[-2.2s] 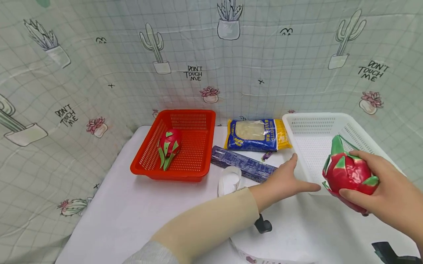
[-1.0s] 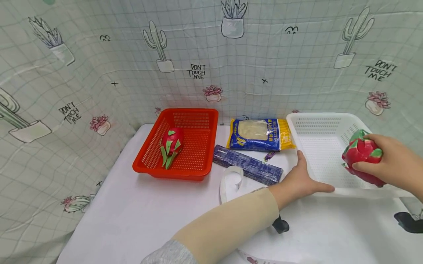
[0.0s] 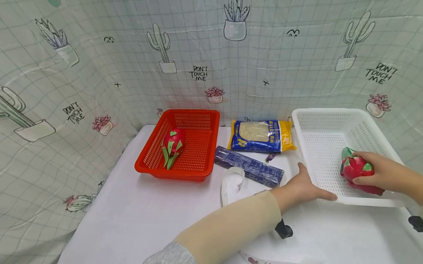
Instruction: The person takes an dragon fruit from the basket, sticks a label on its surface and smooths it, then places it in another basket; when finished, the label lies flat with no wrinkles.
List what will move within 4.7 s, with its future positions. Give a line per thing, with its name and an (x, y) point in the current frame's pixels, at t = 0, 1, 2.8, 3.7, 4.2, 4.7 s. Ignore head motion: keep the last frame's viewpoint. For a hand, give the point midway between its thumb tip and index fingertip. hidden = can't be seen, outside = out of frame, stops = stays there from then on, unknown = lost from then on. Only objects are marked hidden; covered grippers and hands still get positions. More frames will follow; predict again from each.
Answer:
left hand: (316, 175) (319, 168) (297, 175) (252, 180) (188, 150) (153, 145)
right hand: (353, 168) (350, 173) (346, 160) (280, 177) (275, 187) (277, 185)

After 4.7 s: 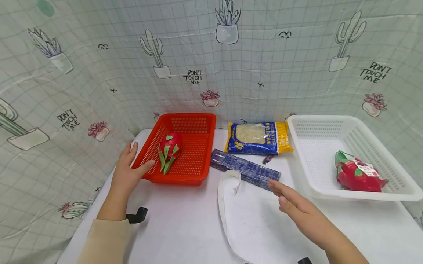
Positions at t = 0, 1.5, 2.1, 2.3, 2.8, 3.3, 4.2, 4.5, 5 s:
pink dragon fruit with long green tips: (171, 147) (171, 147) (171, 147) (171, 147) (171, 147) (171, 147) (169, 148) (176, 150) (186, 154)
left hand: (148, 149) (150, 158) stops
right hand: (273, 187) (273, 188) (263, 191) (250, 189) (199, 168) (162, 148) (154, 154) (163, 157) (179, 159)

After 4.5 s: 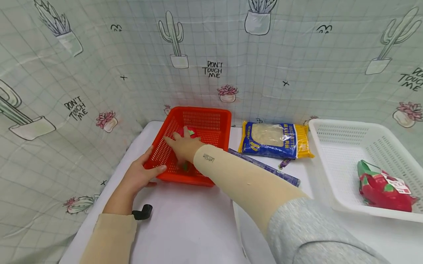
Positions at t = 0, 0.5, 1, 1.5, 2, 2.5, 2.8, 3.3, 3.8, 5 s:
pink dragon fruit with long green tips: (188, 147) (198, 152) (202, 152) (203, 151) (203, 151) (198, 140) (205, 127) (236, 142) (274, 180) (295, 227)
right hand: (174, 154) (191, 157) (193, 151) (193, 146) (193, 150) (191, 144) (202, 139) (232, 160) (270, 198) (291, 243)

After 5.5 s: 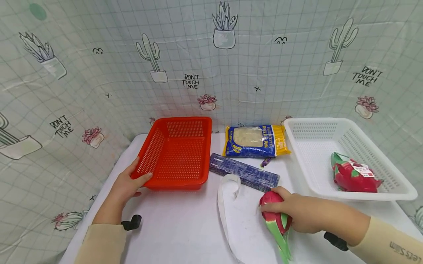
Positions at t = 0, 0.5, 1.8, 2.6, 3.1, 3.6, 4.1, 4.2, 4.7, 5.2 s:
pink dragon fruit with long green tips: (275, 213) (271, 212) (286, 213) stops
white strip of labels: (221, 208) (221, 208) (221, 208) (220, 206) (266, 227) (255, 216) (263, 230) (263, 231) (259, 235) (259, 237)
white sticker with dragon fruit print: hidden hidden hidden hidden (278, 225) (267, 195) (268, 210) (268, 213) (267, 220) (267, 221)
left hand: (148, 164) (148, 164) (271, 263) outside (266, 228) (264, 201) (270, 206) (266, 203) (262, 208) (259, 215)
right hand: (277, 218) (271, 208) (287, 201) (294, 203) (320, 182) (286, 184) (271, 201) (271, 203) (265, 208) (266, 209)

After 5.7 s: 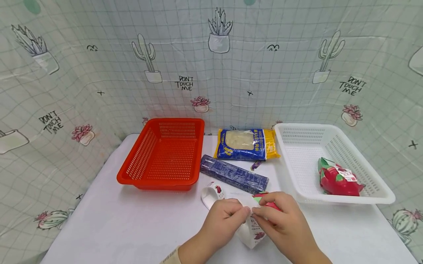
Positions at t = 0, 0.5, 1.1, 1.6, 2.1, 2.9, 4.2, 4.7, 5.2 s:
pink dragon fruit with long green tips: (268, 205) (268, 205) (268, 205) (271, 211) (271, 214) (273, 219) (267, 222) stops
white strip of labels: (248, 235) (239, 235) (226, 255) stops
white sticker with dragon fruit print: (254, 221) (254, 228) (283, 208) (290, 206) (294, 205) (290, 216) (271, 225) stops
left hand: (247, 215) (242, 212) (238, 235) (266, 204) (256, 198) (262, 224) (255, 228) stops
right hand: (252, 212) (260, 216) (293, 200) (300, 200) (304, 200) (291, 201) (268, 218) (262, 221) (267, 216)

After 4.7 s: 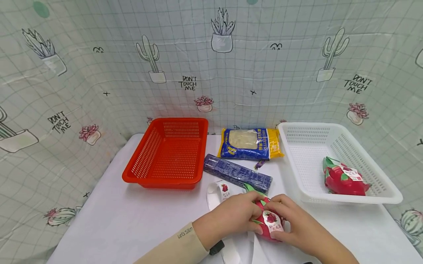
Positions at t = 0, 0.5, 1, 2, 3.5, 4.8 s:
pink dragon fruit with long green tips: (268, 219) (268, 219) (268, 221) (268, 219) (311, 222) (345, 169)
white sticker with dragon fruit print: (273, 224) (273, 225) (273, 226) (277, 225) (329, 227) (364, 170)
left hand: (258, 227) (258, 226) (258, 227) (258, 222) (264, 191) (307, 173)
right hand: (265, 220) (270, 215) (264, 207) (269, 204) (305, 212) (339, 154)

